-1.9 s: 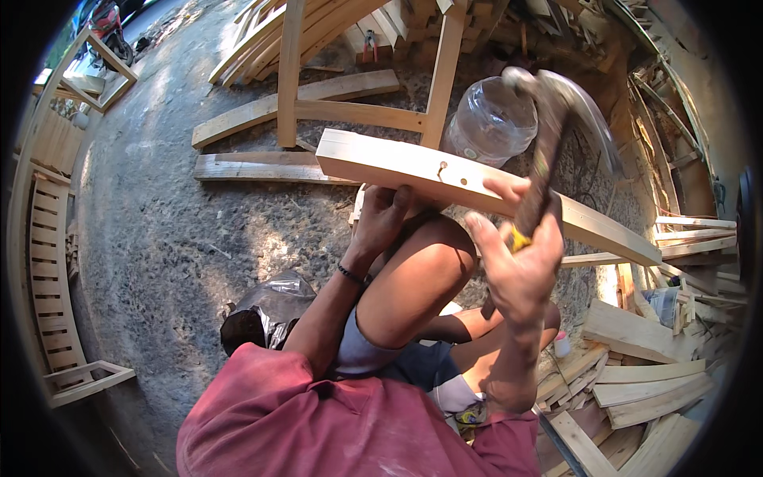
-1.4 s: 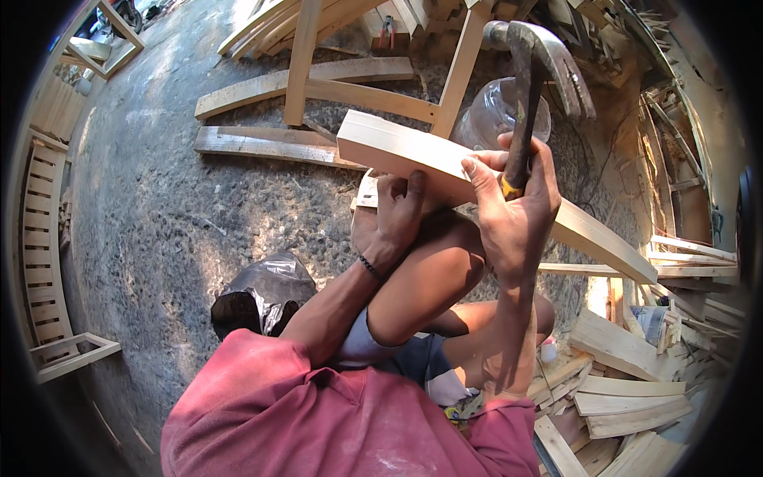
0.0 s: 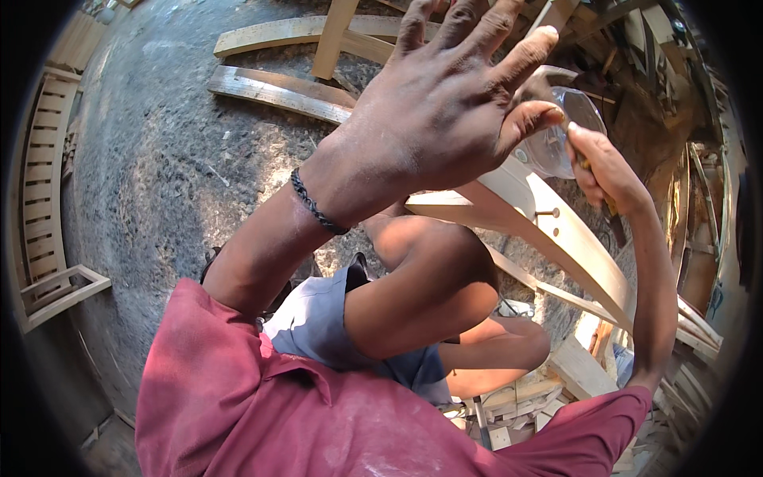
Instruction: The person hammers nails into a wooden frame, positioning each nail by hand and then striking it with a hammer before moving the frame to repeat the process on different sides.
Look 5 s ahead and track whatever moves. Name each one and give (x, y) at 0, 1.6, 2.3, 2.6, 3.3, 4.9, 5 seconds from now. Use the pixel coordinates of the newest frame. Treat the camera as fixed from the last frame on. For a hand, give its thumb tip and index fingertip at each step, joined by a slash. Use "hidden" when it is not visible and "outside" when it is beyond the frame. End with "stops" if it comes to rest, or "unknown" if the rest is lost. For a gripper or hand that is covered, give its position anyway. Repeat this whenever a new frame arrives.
claw hammer: (570, 137) (703, 210) (562, 375) (615, 352) (508, 178) (670, 165) (680, 200)
wooden frame with curved rail: (554, 244) (554, 244) (554, 244) (554, 244) (517, 295) (561, 256) (561, 245)
left hand: (535, 115)/(523, 35) (431, 218)/(422, 191) (442, 232)/(449, 208) (489, 169)/(467, 140) (439, 204)/(445, 187) (483, 228)/(456, 150) (499, 229)/(465, 148)
right hand: (566, 138)/(569, 171) (701, 218)/(685, 217) (545, 398)/(538, 386) (601, 377)/(592, 357) (543, 197)/(547, 216) (677, 176)/(657, 177) (693, 218)/(672, 208)

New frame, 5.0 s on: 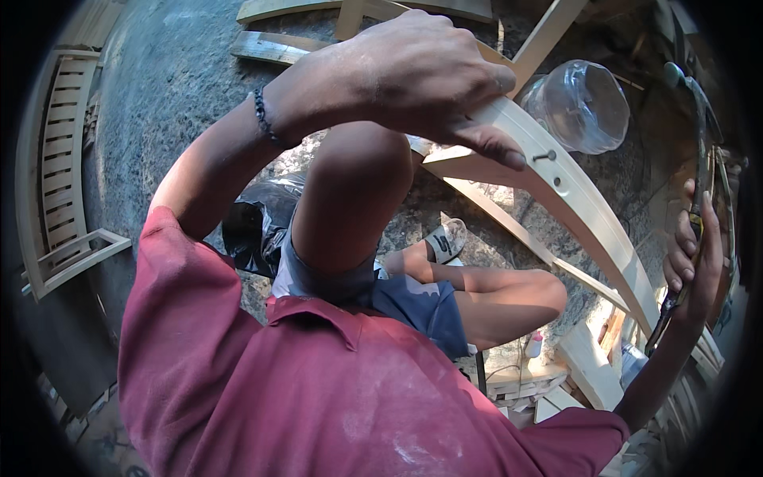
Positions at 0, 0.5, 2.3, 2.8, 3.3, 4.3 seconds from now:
claw hammer: (699, 179) (686, 262) (583, 227) hidden hidden hidden
left hand: (500, 169)/(467, 89) (495, 142)/(470, 80) (467, 140)/(508, 98) (468, 138)/(505, 94) (476, 148)/(505, 92) (466, 146)/(511, 88)
right hand: (711, 201)/(690, 187) (683, 306)/(664, 283) (552, 302)/(554, 295) unknown

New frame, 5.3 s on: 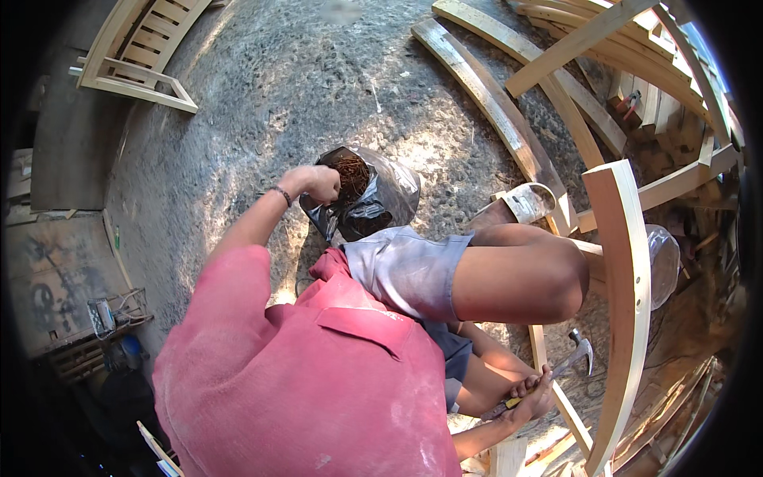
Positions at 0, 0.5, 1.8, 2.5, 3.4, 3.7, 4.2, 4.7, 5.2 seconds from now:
claw hammer: (551, 377) (549, 366) (529, 406) (528, 398) (524, 404) (525, 405) (528, 404) (533, 411) (539, 419)
long steel nail: hidden hidden hidden hidden hidden (405, 117) (621, 189) (647, 245) (636, 254)
left hand: (333, 196)/(329, 197) (330, 187)/(331, 181) (337, 191)/(341, 183) (336, 182)/(334, 163) (331, 175)/(331, 169) (385, 127)/(400, 122) (609, 179)/(624, 186) (636, 225)/(648, 225) (626, 229)/(638, 231)
right hand: (551, 371)/(546, 366) (537, 371)/(533, 362) (521, 395)/(521, 392) (520, 385)/(519, 384) (517, 392)/(516, 390) stops

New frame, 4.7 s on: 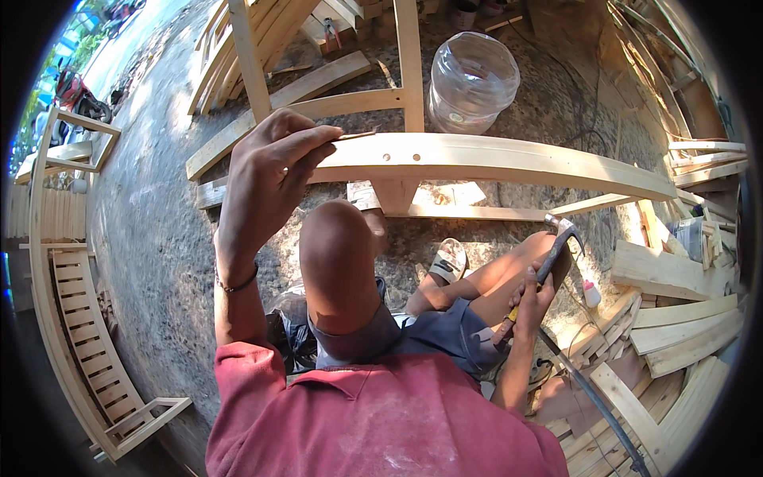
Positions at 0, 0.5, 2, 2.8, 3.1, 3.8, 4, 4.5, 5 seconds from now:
claw hammer: (554, 263) (562, 263) (453, 166) (547, 105) (518, 159) (550, 175) (547, 175) (531, 187) (510, 187)
long steel nail: (355, 136) (373, 142) (367, 148) (371, 151) (373, 162) (373, 163) (375, 159) (382, 151) (401, 155)
left hand: (326, 151)/(332, 133) (341, 154)/(349, 137) (348, 152)/(350, 139) (338, 146)/(345, 140) (340, 156)/(339, 148) (339, 152)/(322, 154) (374, 160)/(354, 157) (360, 152)/(361, 147) (374, 154)/(378, 145)

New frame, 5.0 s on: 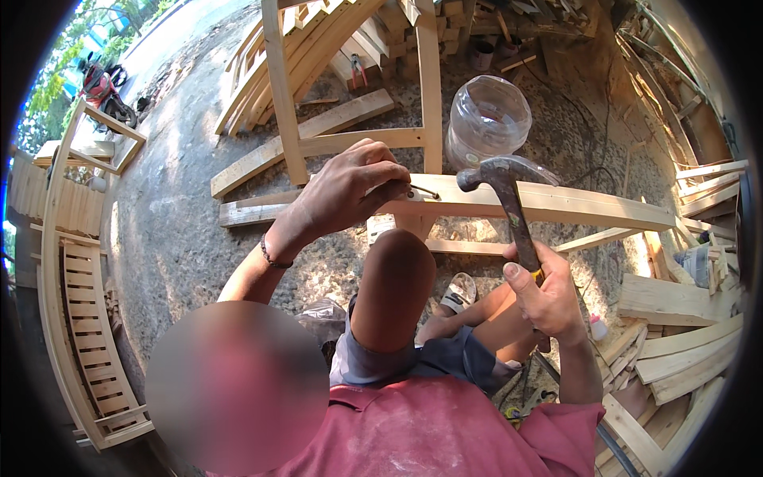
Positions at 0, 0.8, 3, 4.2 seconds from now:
claw hammer: (516, 221) (703, 272) (547, 228) (488, 244)
wooden frame with curved rail: (489, 200) (489, 200) (487, 202) (459, 229)
long steel nail: (423, 191) (426, 194) (432, 238) (377, 180)
left hand: (400, 188)/(404, 181) (402, 191)/(404, 186) (409, 229)/(410, 223) (364, 202)/(357, 183)

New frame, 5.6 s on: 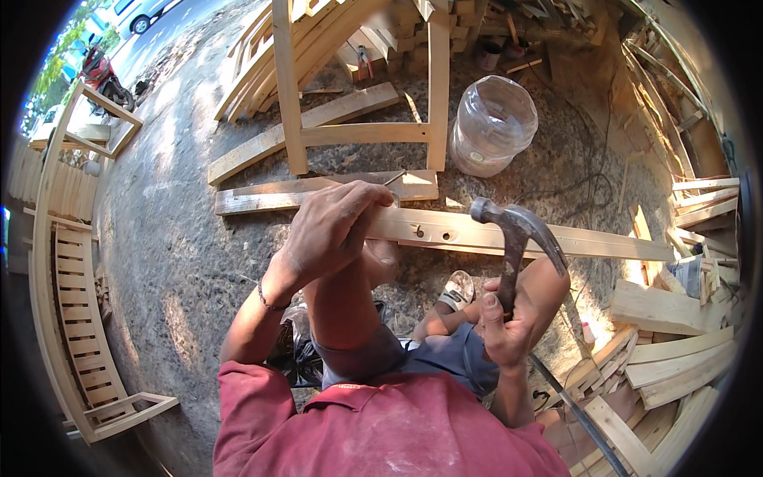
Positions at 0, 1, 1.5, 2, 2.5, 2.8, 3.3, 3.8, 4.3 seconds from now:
claw hammer: (511, 262) (543, 336) (541, 327) (539, 322) (540, 315) (540, 314) (541, 316) (541, 321) (546, 296)
wooden frame with curved rail: (489, 235) (485, 320) (485, 309) (483, 308) (485, 298) (484, 298) (483, 299) (481, 308) (483, 289)
long steel nail: (393, 179) (375, 271) (387, 261) (382, 250) (385, 242) (385, 242) (385, 242) (383, 251) (410, 269)
left hand: (368, 210)/(382, 198) (403, 332)/(383, 283) (396, 315)/(389, 276) (410, 314)/(389, 265) (410, 305)/(389, 258) (409, 302)/(390, 259) (409, 306)/(390, 257) (405, 306)/(386, 265) (381, 276)/(395, 254)
right hand: (484, 296)/(485, 288) (507, 344)/(508, 342) (507, 335)/(510, 330) (508, 331)/(510, 328) (505, 323)/(508, 319) (505, 321)/(508, 318) (505, 321)/(513, 313) (505, 327)/(547, 301) (509, 312)/(512, 312)

